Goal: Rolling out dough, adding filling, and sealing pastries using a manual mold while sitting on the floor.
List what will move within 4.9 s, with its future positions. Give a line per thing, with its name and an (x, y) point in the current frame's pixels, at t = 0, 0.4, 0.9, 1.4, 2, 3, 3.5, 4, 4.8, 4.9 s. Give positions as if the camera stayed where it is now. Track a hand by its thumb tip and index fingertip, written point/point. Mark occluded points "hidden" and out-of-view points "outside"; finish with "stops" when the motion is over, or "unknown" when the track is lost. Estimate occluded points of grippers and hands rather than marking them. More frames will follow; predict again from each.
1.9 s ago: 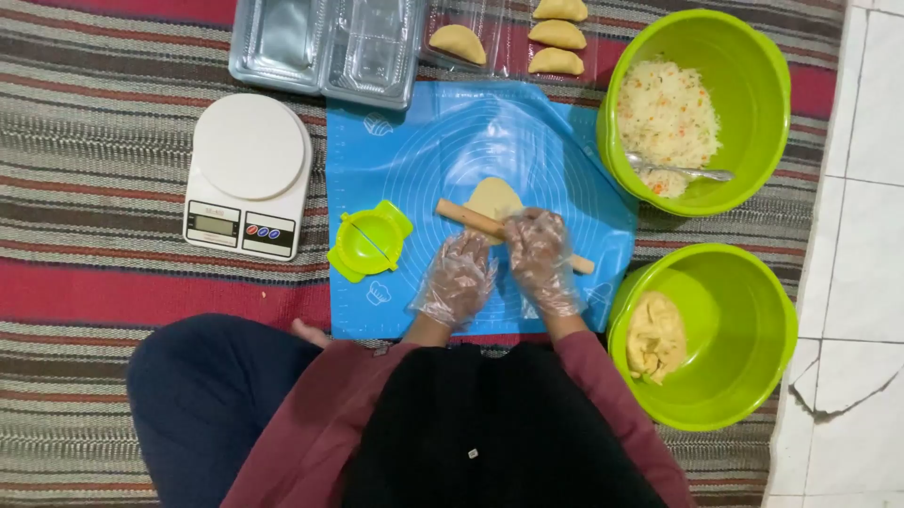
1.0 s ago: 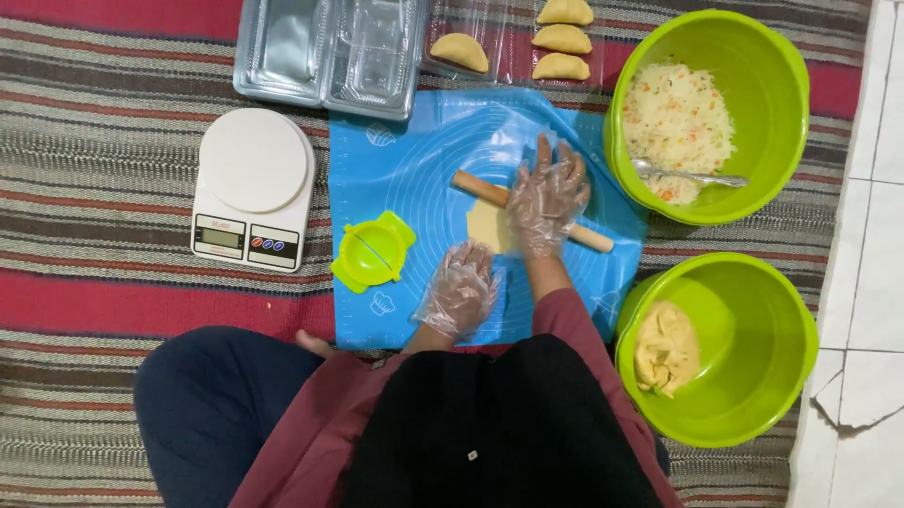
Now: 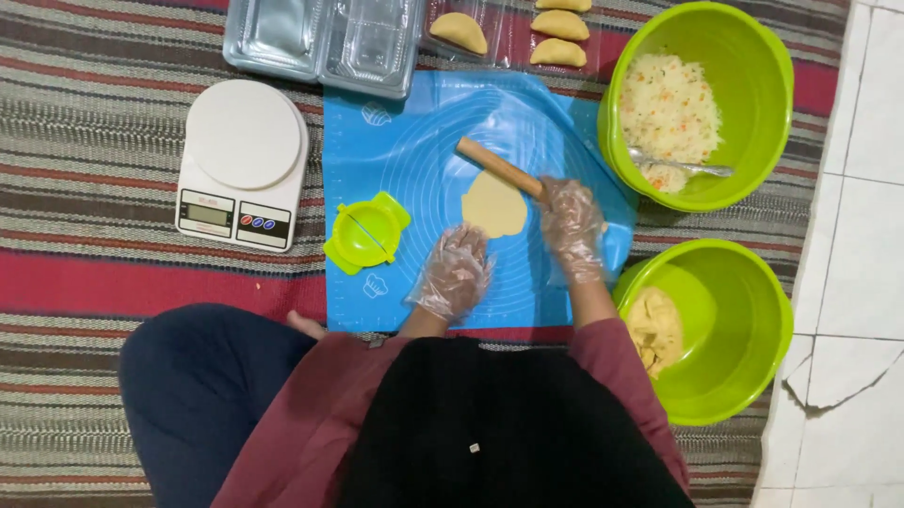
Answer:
wooden rolling pin: (533, 186) (502, 231) (512, 223) (521, 214) (534, 198) (498, 231) (505, 223) (515, 211) (532, 179) (533, 184)
right hand: (543, 206)/(538, 180) (503, 253)/(513, 222) (520, 199)/(555, 169) (528, 179)/(561, 147) (534, 151)/(569, 119) (482, 234)/(504, 214) (500, 203)/(508, 168) (501, 173)/(509, 141) (545, 146)/(551, 120) (542, 170)/(548, 149)

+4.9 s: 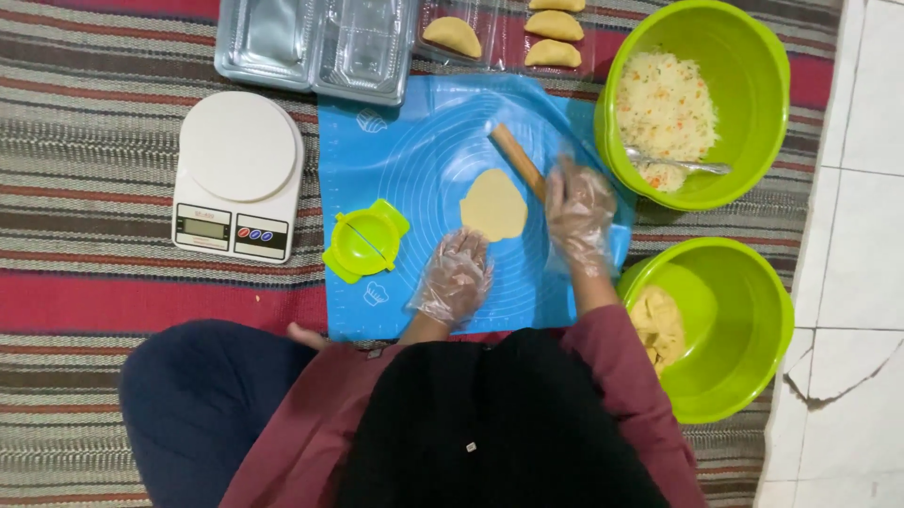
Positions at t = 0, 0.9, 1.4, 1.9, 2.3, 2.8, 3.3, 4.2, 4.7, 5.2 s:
wooden rolling pin: (544, 192) (602, 228) (608, 218) (607, 216) (601, 216) (606, 216) (600, 212) (595, 215) (560, 227) (504, 234)
flattened dough piece: (493, 206) (515, 223) (512, 218) (513, 226) (523, 237) (525, 212) (501, 208) (503, 210) (479, 203) (501, 208)
left hand: (494, 271)/(491, 234) (518, 191)/(511, 192) (526, 170)/(511, 178) (511, 204)/(489, 203) (504, 224)/(493, 212) (483, 194)/(485, 185) (467, 208)/(470, 190) (469, 214)/(460, 184) (452, 215)/(433, 199) (464, 214)/(449, 200)
right hand: (552, 177)/(558, 157) (600, 246)/(592, 239) (604, 244)/(601, 230) (605, 242)/(602, 227) (603, 239)/(600, 226) (606, 244)/(598, 227) (605, 240)/(597, 227) (596, 241)/(590, 227) (566, 250)/(566, 234) (508, 248)/(512, 225)

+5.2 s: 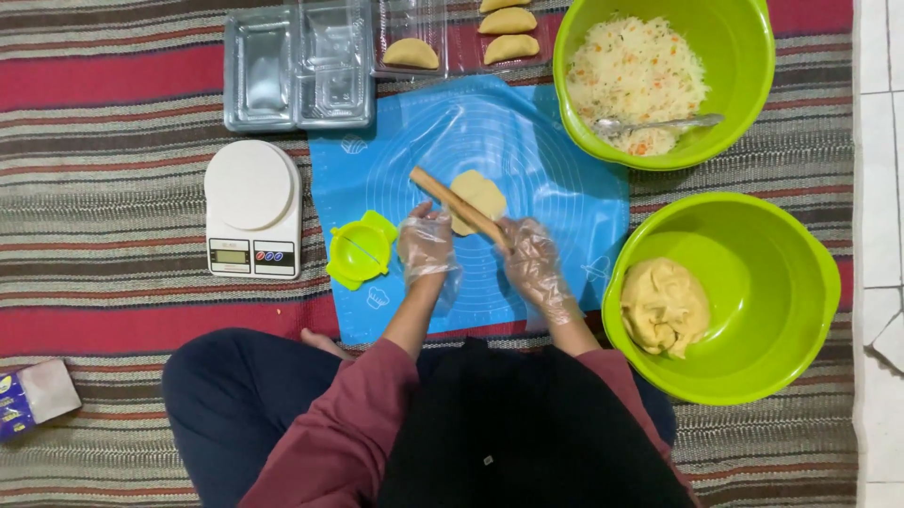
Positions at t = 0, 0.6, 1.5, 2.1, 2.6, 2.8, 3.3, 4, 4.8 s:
wooden rolling pin: (489, 229) (486, 215) (494, 201) (493, 204) (501, 203) (504, 200) (518, 188) (518, 187) (492, 185)
left hand: (444, 217)/(431, 206) (452, 182)/(442, 147) (473, 162)/(466, 128) (485, 174)/(457, 135) (494, 271)/(476, 230) (495, 268)/(478, 228) stops
right hand: (494, 242)/(496, 219) (498, 228)/(511, 225) (511, 196)/(529, 212) (506, 198)/(519, 215) (513, 188)/(522, 213) (515, 182)/(519, 205) (528, 159)/(530, 181) (516, 199)/(514, 178) (501, 138)/(510, 119)

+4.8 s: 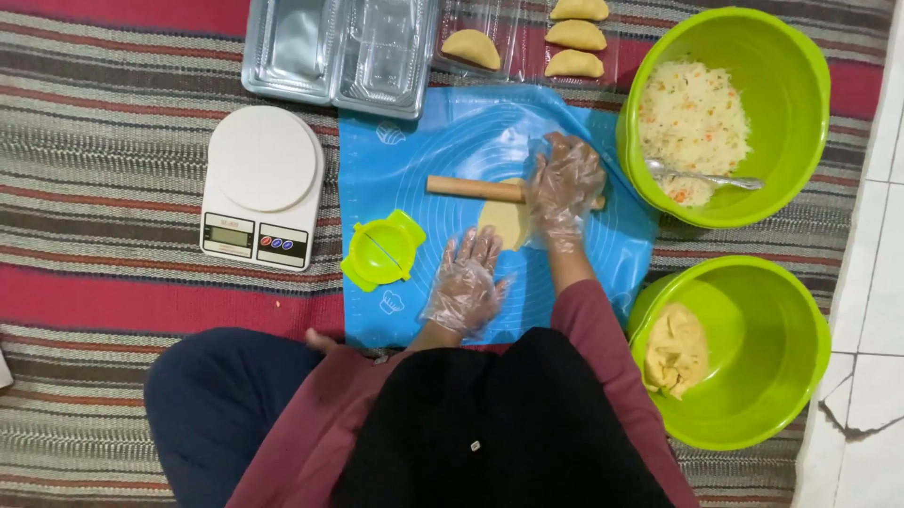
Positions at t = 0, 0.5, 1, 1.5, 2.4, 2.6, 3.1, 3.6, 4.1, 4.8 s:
wooden rolling pin: (516, 193) (519, 173) (515, 172) (551, 213) (549, 216) (548, 226) (544, 240) (547, 220) (554, 201) (551, 239)
left hand: (511, 279)/(497, 236) (511, 281)/(497, 238) (507, 280)/(493, 235) (511, 275)/(489, 232) (508, 270)/(480, 222) (505, 271)/(481, 225) (498, 275)/(491, 238) (501, 272)/(490, 236) (507, 270)/(486, 225) (502, 273)/(480, 227)
right hand: (537, 148)/(550, 129) (551, 114)/(564, 90) (535, 180)/(528, 166) (562, 215)/(552, 195) (542, 171)/(560, 133) (544, 191)/(561, 153) (545, 217)/(560, 185) (530, 182)/(549, 145) (548, 160)/(563, 98) (538, 218)/(559, 185)

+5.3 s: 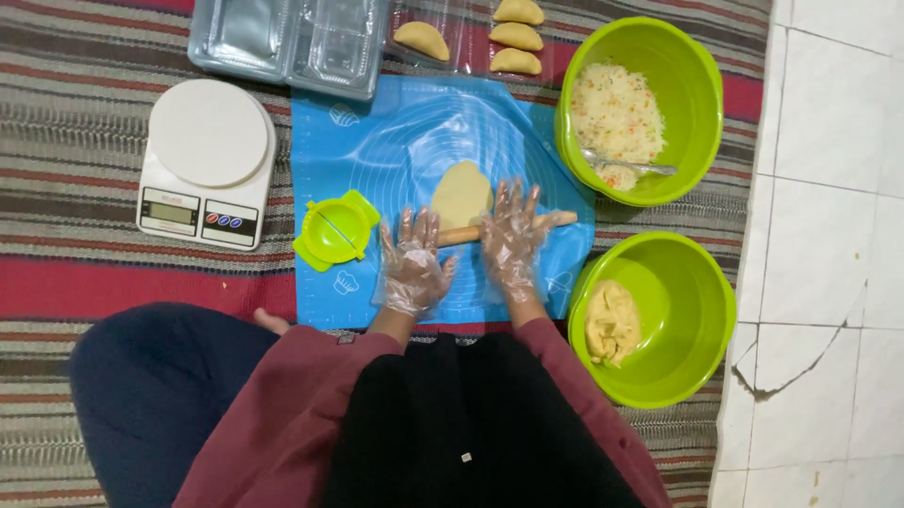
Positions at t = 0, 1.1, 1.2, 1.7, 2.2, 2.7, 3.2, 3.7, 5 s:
wooden rolling pin: (494, 230) (494, 187) (493, 185) (490, 167) (486, 159) (499, 161) (464, 226) (478, 218) (501, 219)
right hand: (481, 220)/(503, 187) (481, 173)/(490, 135) (477, 162)/(489, 131) (473, 130)/(488, 99) (498, 119)/(506, 87) (488, 173)/(496, 145) (451, 229)/(469, 207) (468, 201)/(484, 193) (486, 185)/(499, 150)

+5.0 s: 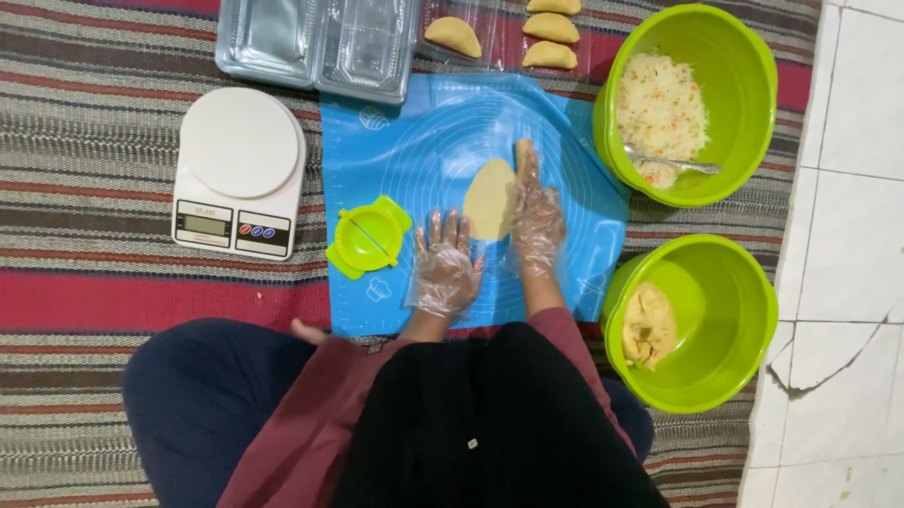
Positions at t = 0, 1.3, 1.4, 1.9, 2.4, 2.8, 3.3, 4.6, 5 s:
wooden rolling pin: (530, 217) (524, 226) (528, 227) (535, 201) (528, 197) (548, 235) stops
left hand: (483, 253)/(465, 216) (480, 257)/(466, 216) (479, 257)/(466, 216) (479, 264)/(469, 227) (474, 258)/(468, 229) (456, 231)/(452, 221) (483, 157)/(473, 141) (493, 146)/(474, 147) (487, 166)/(477, 166)
right hand: (514, 181)/(529, 145) (505, 225)/(525, 218) (513, 228)/(543, 203) (529, 213)/(524, 192) (520, 206)/(525, 191) (534, 230)/(561, 208) (557, 214)/(572, 204) (543, 210)/(554, 203) (551, 210)/(560, 203)

